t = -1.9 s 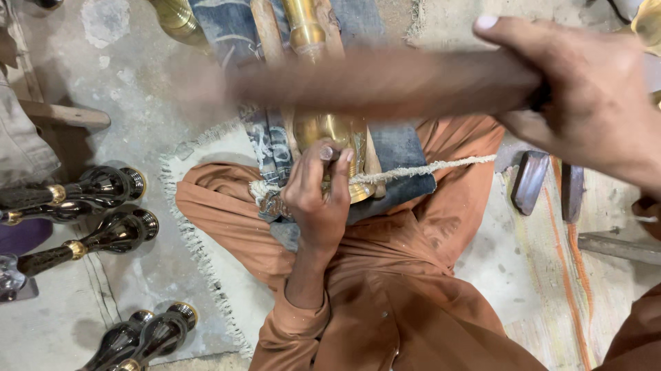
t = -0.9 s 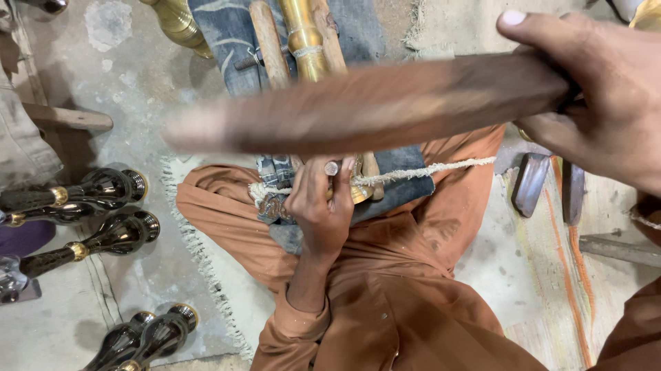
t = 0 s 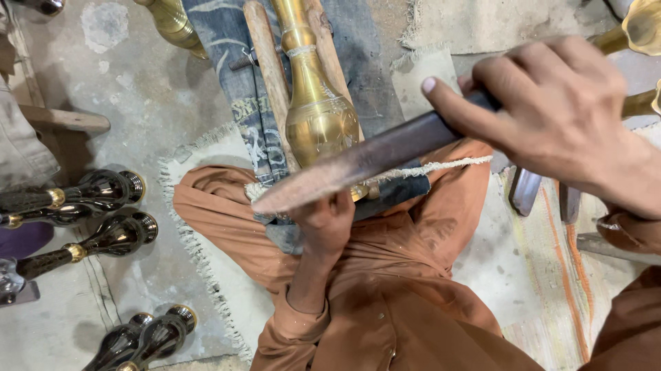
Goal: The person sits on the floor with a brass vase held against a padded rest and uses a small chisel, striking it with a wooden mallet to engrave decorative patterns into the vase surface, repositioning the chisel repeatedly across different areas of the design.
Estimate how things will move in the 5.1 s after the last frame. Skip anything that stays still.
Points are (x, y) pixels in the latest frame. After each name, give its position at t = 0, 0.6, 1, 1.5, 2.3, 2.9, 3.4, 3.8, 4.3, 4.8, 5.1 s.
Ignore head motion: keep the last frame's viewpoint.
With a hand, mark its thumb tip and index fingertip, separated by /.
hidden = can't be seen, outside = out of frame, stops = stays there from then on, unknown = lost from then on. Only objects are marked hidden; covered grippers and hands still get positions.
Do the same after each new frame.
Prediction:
dark wooden mallet stick: (390, 150) (363, 201) (368, 194) (477, 68) (449, 88) (428, 65) (374, 84) (358, 92) (365, 96) (343, 121) (294, 135)
small metal chisel: (334, 188) (340, 182) (304, 179) (245, 175) (321, 118) (329, 117) (317, 129) hidden hidden hidden hidden
left hand: (344, 174)/(335, 166) (353, 169)/(339, 153) (356, 176)/(343, 162) (269, 169)/(249, 168) (338, 126)/(325, 107) (346, 129)/(333, 110) (337, 129)/(324, 121) (335, 132)/(323, 132) (332, 138)/(323, 141) (327, 150)/(317, 149) (328, 155)/(318, 152)
right hand: (477, 102)/(435, 79) (439, 132)/(428, 98) (450, 125)/(431, 101) (472, 144)/(487, 114) (500, 152)/(500, 81) (533, 110)/(499, 55) (472, 82)/(419, 17) (473, 77)/(397, 28) (458, 72)/(398, 31) (455, 82)/(380, 58) (449, 98)/(377, 61)

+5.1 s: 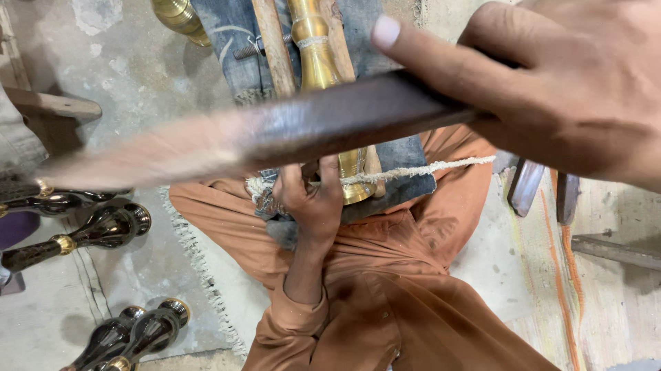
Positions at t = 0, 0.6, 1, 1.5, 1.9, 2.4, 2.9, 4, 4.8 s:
dark wooden mallet stick: (299, 129) (379, 141) (334, 150) (371, 152) (401, 128) (420, 105) (395, 109) (391, 136) (389, 123)
small metal chisel: hidden hidden hidden hidden hidden (334, 136) hidden (325, 184) hidden
left hand: (329, 150)/(320, 146) (327, 163)/(320, 158) (325, 160)/(318, 159) (334, 168)/(322, 160) (334, 163)/(323, 159) (346, 142)/(333, 136) (344, 142)/(329, 140) (342, 157)/(334, 160) (344, 165)/(335, 155)
right hand: (459, 97)/(389, 56) (472, 103)/(397, 81) (463, 99)/(397, 70) (501, 113)/(423, 78) (518, 104)/(461, 54) (517, 117)/(507, 56) (494, 108)/(481, 44) (520, 120)/(495, 73) (513, 120)/(495, 82)

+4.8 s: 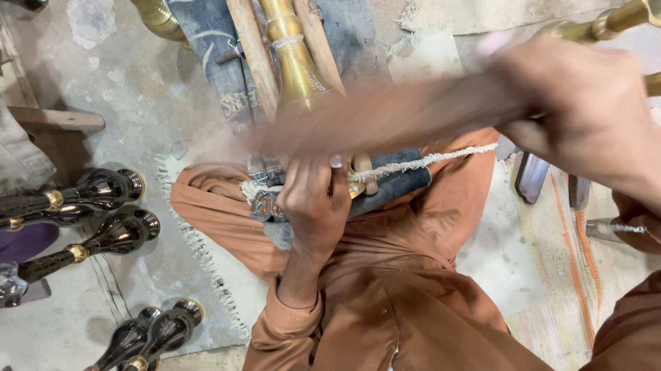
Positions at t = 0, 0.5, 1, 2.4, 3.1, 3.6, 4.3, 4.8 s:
dark wooden mallet stick: (382, 116) (382, 135) (522, 68) (480, 181) (480, 204) (505, 206) (450, 200) (501, 196)
small metal chisel: hidden hidden (239, 150) (389, 176) (387, 181) stops
left hand: (341, 161)/(331, 151) (345, 165)/(339, 157) (268, 154)/(244, 135) (368, 186)/(420, 183) (361, 194)/(416, 200) (359, 194)/(412, 200) stops
right hand: (513, 104)/(489, 66) (490, 109)/(461, 73) (495, 144)/(523, 122) (419, 233)/(441, 218) (416, 220)/(439, 211) (407, 215)/(445, 193) (401, 210)/(453, 183) (406, 204)/(454, 181)

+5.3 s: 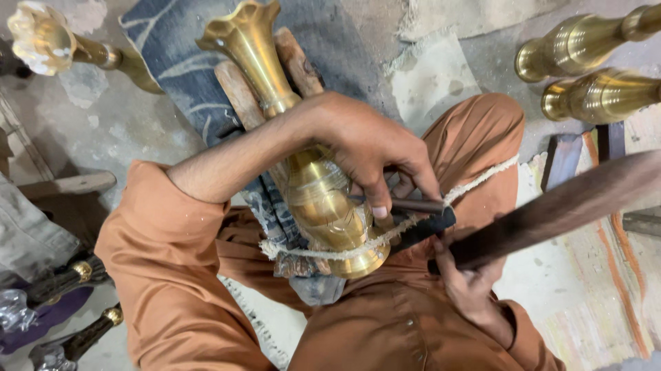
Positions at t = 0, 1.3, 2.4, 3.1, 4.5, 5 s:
dark wooden mallet stick: (553, 211) (538, 199) (538, 166) (481, 145) (436, 69) (423, 70)
small metal chisel: (403, 204) (392, 194) (385, 180) (377, 159) (347, 134) (343, 137)
left hand: (378, 224)/(433, 221) (369, 215)/(429, 201) (369, 202)/(421, 168) (371, 187)/(399, 137) (357, 159)/(350, 105) (352, 162)/(342, 108)
right hand: (428, 222)/(461, 206) (439, 212)/(517, 173) (462, 198)/(507, 154) (482, 176)/(502, 130) (510, 126)/(486, 55) (504, 133)/(485, 49)

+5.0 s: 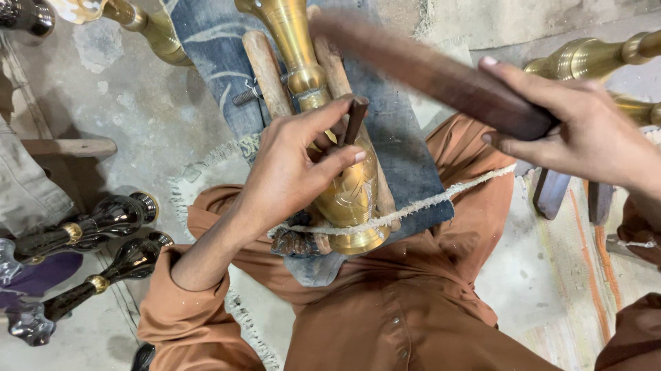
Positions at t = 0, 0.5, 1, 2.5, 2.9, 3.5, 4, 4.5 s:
dark wooden mallet stick: (434, 75) (578, 106) (490, 155) (531, 169) (557, 169) (464, 183) (466, 182) (483, 196)
small metal chisel: (352, 127) (393, 129) (409, 154) (416, 171) (414, 175) (407, 179) (404, 180) (400, 183)
left hand: (359, 152)/(355, 100) (386, 164)/(400, 100) (396, 178)/(437, 141) (393, 193)/(444, 164) (392, 194)/(449, 174) (388, 200)/(442, 174) (385, 198)/(437, 174) (380, 201)/(430, 173)
right hand: (504, 143)/(495, 61) (497, 191)/(537, 150) (462, 211)/(506, 169) (450, 210)/(517, 177) (454, 208)/(513, 181) (456, 206)/(513, 183) (452, 203)/(510, 181) (457, 206)/(506, 193)

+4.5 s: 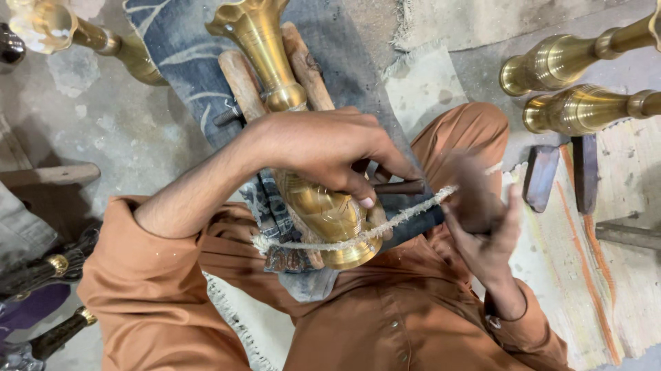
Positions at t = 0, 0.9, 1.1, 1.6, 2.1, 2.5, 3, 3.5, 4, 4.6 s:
dark wooden mallet stick: (473, 194) (460, 207) (512, 178) (578, 179) (497, 142) (441, 134) (423, 80) (417, 25) (388, 69) (381, 86)
small metal chisel: (389, 189) (389, 192) (397, 168) (389, 170) (387, 164) (381, 150) (356, 129) (333, 132) (313, 134) (314, 147)
left hand: (371, 207)/(418, 176) (373, 211)/(431, 194) (376, 194)/(431, 154) (369, 195)/(429, 170) (369, 187)/(418, 151) (369, 174)/(399, 126) (359, 157)/(354, 108) (348, 154)/(322, 109) (340, 152)/(306, 115) (342, 158)/(301, 122)
right hand: (448, 205)/(494, 190) (443, 209)/(481, 192) (452, 201)/(495, 182) (481, 190)/(598, 174) (461, 181)/(521, 146) (464, 166)/(502, 119) (483, 123)/(492, 48) (483, 86)/outside (515, 81)/(446, 20) (500, 85)/(455, 14)

